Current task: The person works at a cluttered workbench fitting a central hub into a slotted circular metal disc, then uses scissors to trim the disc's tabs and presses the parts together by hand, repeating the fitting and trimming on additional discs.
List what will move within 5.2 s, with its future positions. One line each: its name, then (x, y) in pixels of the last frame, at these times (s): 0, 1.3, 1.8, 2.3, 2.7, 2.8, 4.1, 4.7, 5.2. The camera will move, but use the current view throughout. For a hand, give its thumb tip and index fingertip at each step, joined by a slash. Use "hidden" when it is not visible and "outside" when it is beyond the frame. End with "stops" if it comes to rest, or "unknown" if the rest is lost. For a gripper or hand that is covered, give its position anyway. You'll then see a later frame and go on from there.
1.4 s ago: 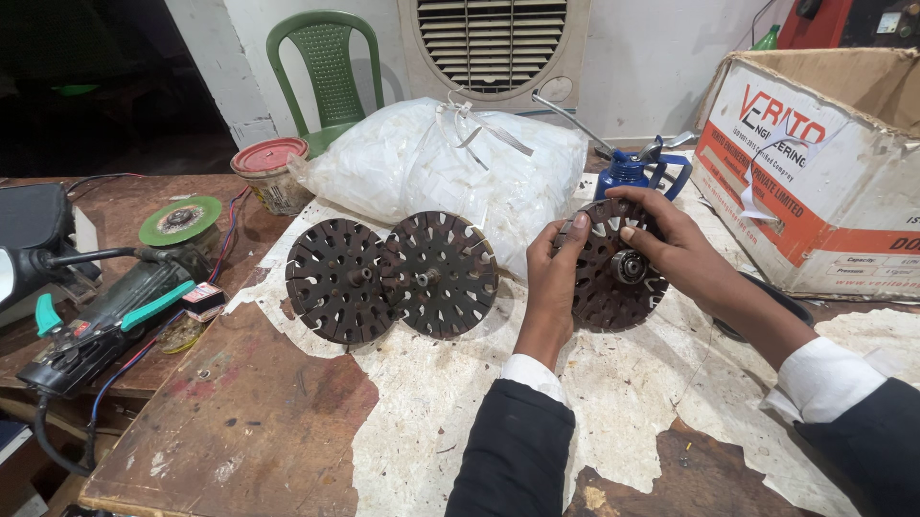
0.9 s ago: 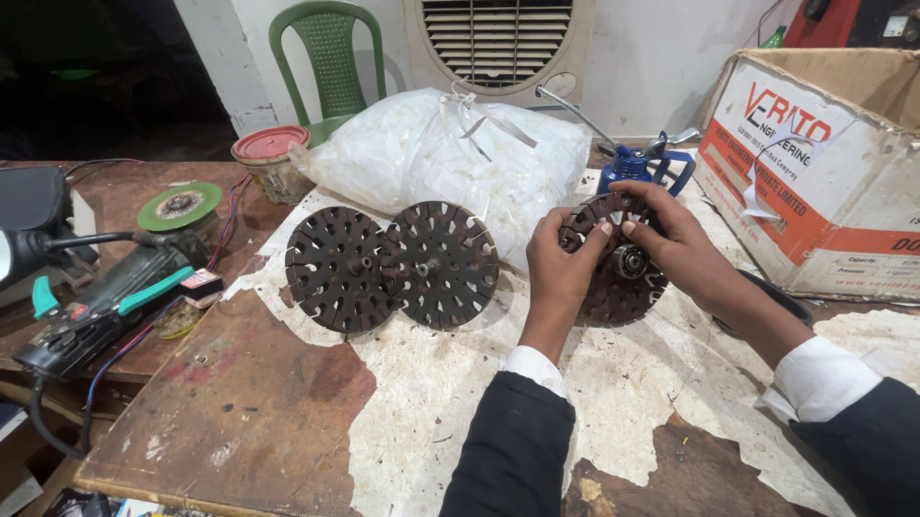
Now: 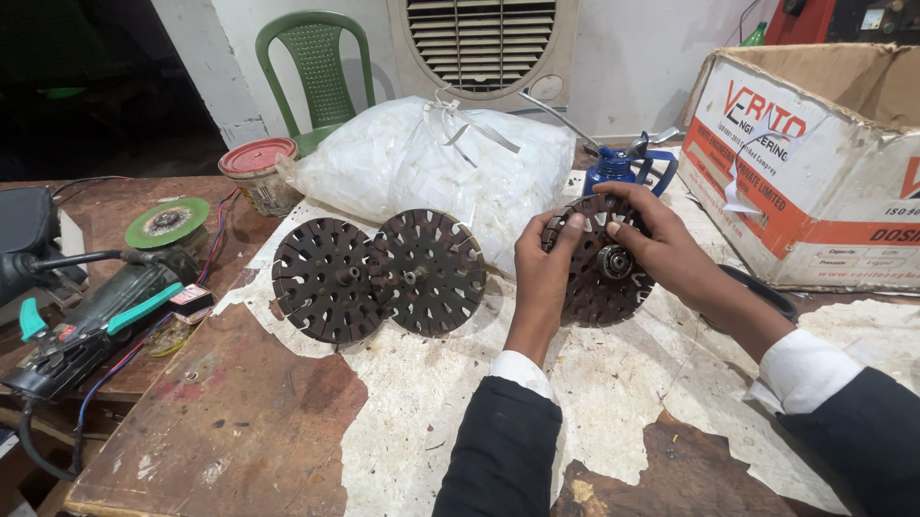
left hand: (578, 216)/(576, 213) (594, 217)/(593, 215) (593, 221)/(598, 219) (591, 220)/(594, 219) (591, 218)/(593, 223) (592, 216)/(591, 222) (586, 220)/(587, 223) stops
right hand: (609, 229)/(594, 191) (608, 217)/(615, 196) (614, 214)/(610, 202) (612, 212)/(606, 200) (611, 214)/(607, 200) (613, 210)/(607, 197) (608, 216)/(606, 199) (601, 214)/(600, 201) (598, 213)/(599, 199)

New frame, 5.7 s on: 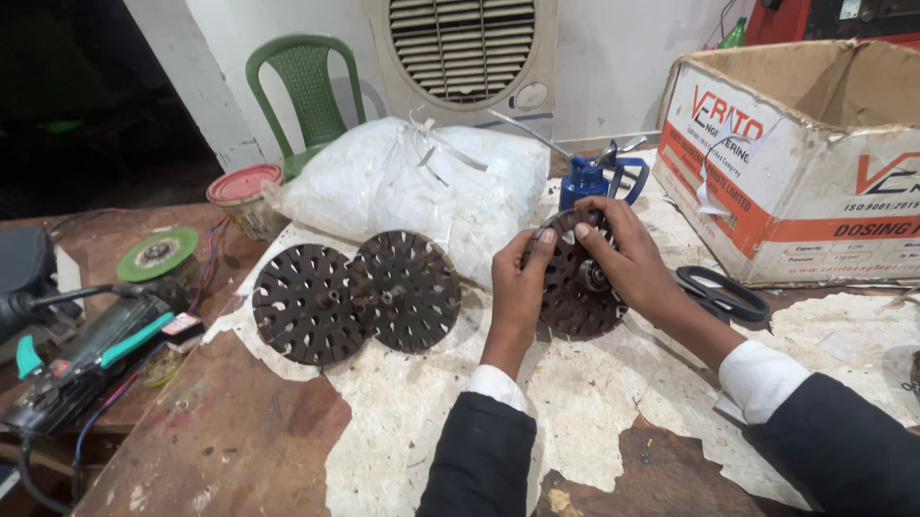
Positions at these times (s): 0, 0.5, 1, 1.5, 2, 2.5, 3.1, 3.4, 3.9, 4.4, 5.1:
right hand: (579, 228)/(581, 206) (589, 235)/(590, 212) (597, 231)/(596, 210) (596, 234)/(596, 213) (596, 236)/(596, 215) (770, 70)/(802, 6) (718, 83)/(708, 134) (779, 108)/(799, 90) (771, 155)/(760, 146) (762, 131)/(763, 118) (757, 65)/(770, 80)

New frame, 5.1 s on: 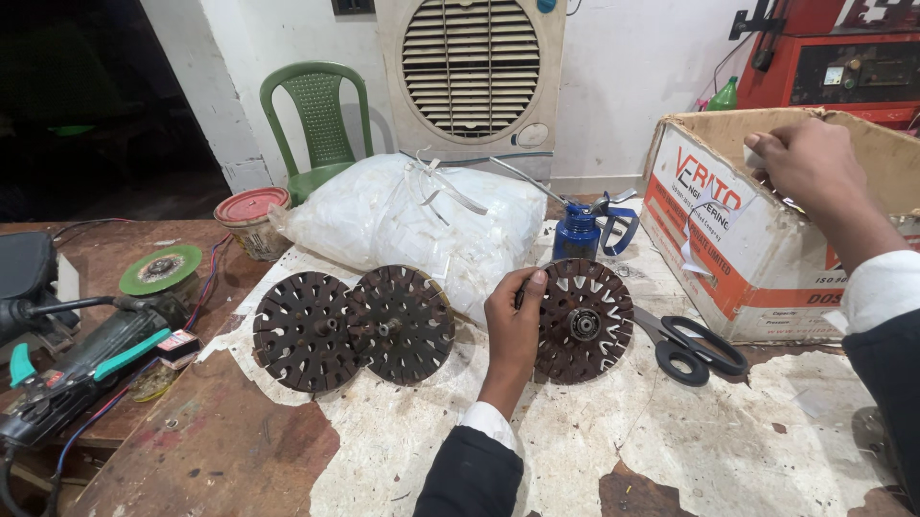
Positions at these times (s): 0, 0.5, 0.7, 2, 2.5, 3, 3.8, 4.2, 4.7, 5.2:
small white insulation paper piece: (756, 158) (774, 135) (746, 140) (552, 272) (551, 271) (568, 266) (557, 263) (555, 274) stops
left hand: (542, 273)/(545, 275) (541, 275)/(543, 277) (543, 271)/(544, 270) (537, 271)/(547, 281) (539, 269)/(545, 276) (562, 269)/(559, 264) (547, 267)/(544, 267) (542, 270)/(541, 265) (541, 271)/(540, 265) (549, 271)/(552, 269)
right hand: (742, 129)/(754, 142) (735, 145)/(743, 134) (719, 154)/(721, 148) (820, 144)/(831, 164) (560, 272)/(555, 258) (582, 261)/(573, 256) (577, 262)/(569, 252) (569, 269)/(563, 259) (572, 274)/(563, 260) (574, 298)/(555, 265)

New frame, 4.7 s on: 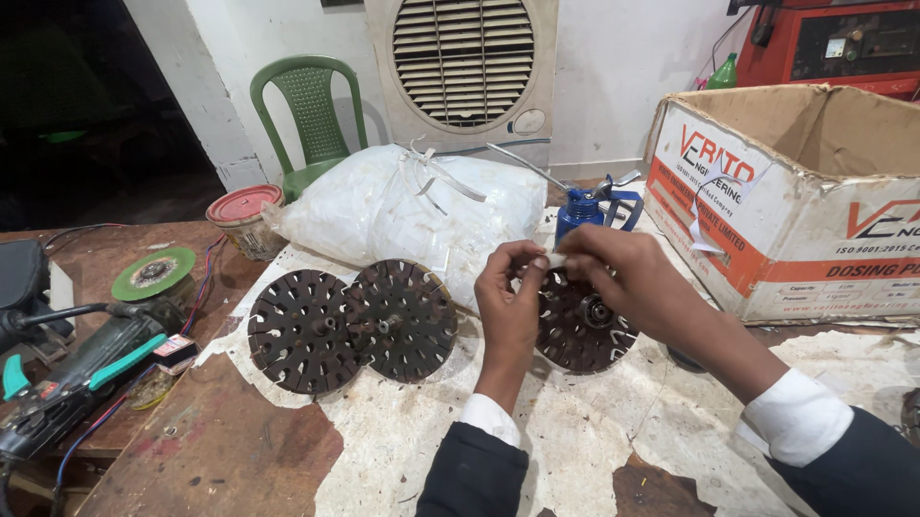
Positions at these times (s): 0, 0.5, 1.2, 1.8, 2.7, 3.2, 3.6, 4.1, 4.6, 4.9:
small white insulation paper piece: (555, 260) (553, 257) hidden hidden (589, 269) (583, 271) (579, 271) (574, 273) (578, 268) (580, 267)
left hand: (544, 260)/(543, 253) (552, 259)/(555, 257) (528, 256)/(553, 262) (553, 262)/(576, 264) (569, 272)/(571, 274) (597, 285)/(560, 281) (592, 284)/(561, 274) (586, 286)/(558, 277) (577, 281)/(554, 276) (577, 279)/(557, 272)
right hand: (576, 261)/(566, 248) (578, 285)/(558, 253) (570, 276)/(566, 269) (589, 265)/(591, 252) (584, 288)/(588, 254) (581, 340)/(566, 238) (581, 339)/(571, 236) (577, 344)/(561, 236) stops

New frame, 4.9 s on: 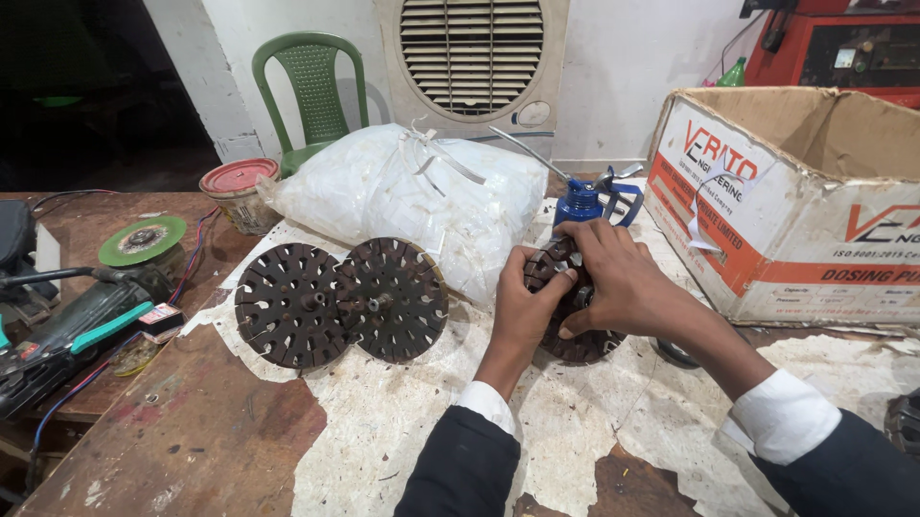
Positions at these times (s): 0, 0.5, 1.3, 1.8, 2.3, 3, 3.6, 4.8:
slotted dark metal disc with bearing hub: (578, 300) (574, 305) (579, 301) (584, 299) (599, 295) (605, 295) stops
small white insulation paper piece: (575, 260) (573, 262) (566, 266) hidden hidden hidden hidden (614, 253)
left hand: (572, 272)/(552, 264) (563, 270)/(555, 271) (549, 249)/(568, 271) (555, 250)/(568, 271) (549, 249)/(586, 267) (572, 258)/(585, 265) (564, 256)/(584, 261) (597, 279)/(601, 249)
right hand: (566, 335)/(558, 226) (568, 339)/(559, 228) (568, 336)/(564, 226) (563, 318)/(562, 234) (608, 277)/(584, 228) (619, 259)/(603, 240) (620, 255)/(605, 244) (626, 250)/(629, 222)

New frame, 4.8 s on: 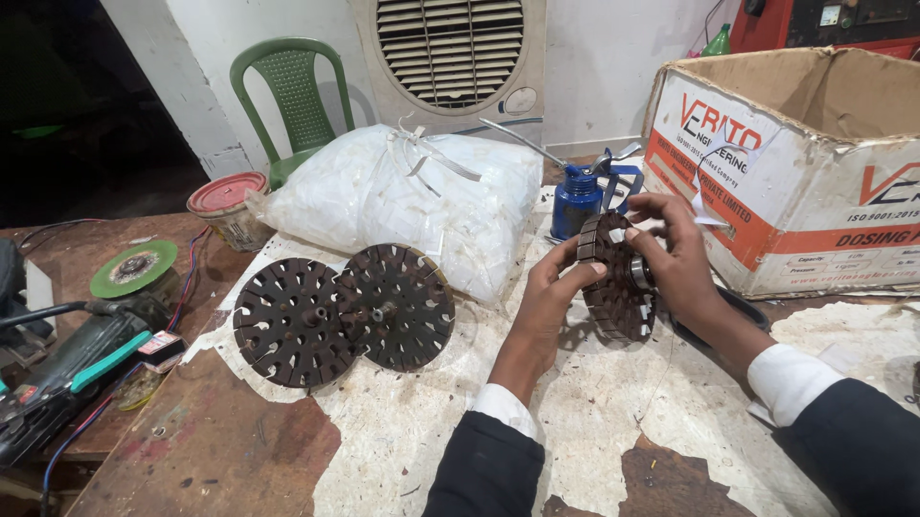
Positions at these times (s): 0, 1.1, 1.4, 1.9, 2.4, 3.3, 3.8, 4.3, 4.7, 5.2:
slotted dark metal disc with bearing hub: (617, 277) (598, 292) (596, 291) (597, 292) (597, 292) (603, 291) (605, 285) (603, 282) (617, 272) (601, 273)
small white insulation paper piece: (617, 236) (597, 254) (596, 253) (593, 257) (594, 256) (599, 251) (616, 240) hidden hidden hidden
left hand: (603, 264)/(603, 233) (567, 259)/(573, 252) (565, 259)/(572, 246) (568, 255)/(576, 252) (567, 256)/(576, 253) (554, 240)/(579, 258) (592, 265)/(590, 250) (584, 253)/(583, 244) (589, 256)/(588, 234) (579, 243)/(578, 233)
right hand: (629, 232)/(630, 202) (590, 263)/(601, 243) (588, 261)/(601, 243) (593, 261)/(606, 248) (589, 265)/(601, 246) (609, 248)/(620, 241) (634, 230)/(625, 232) (619, 234)/(615, 233) (588, 276)/(586, 262) (596, 252)/(602, 212)

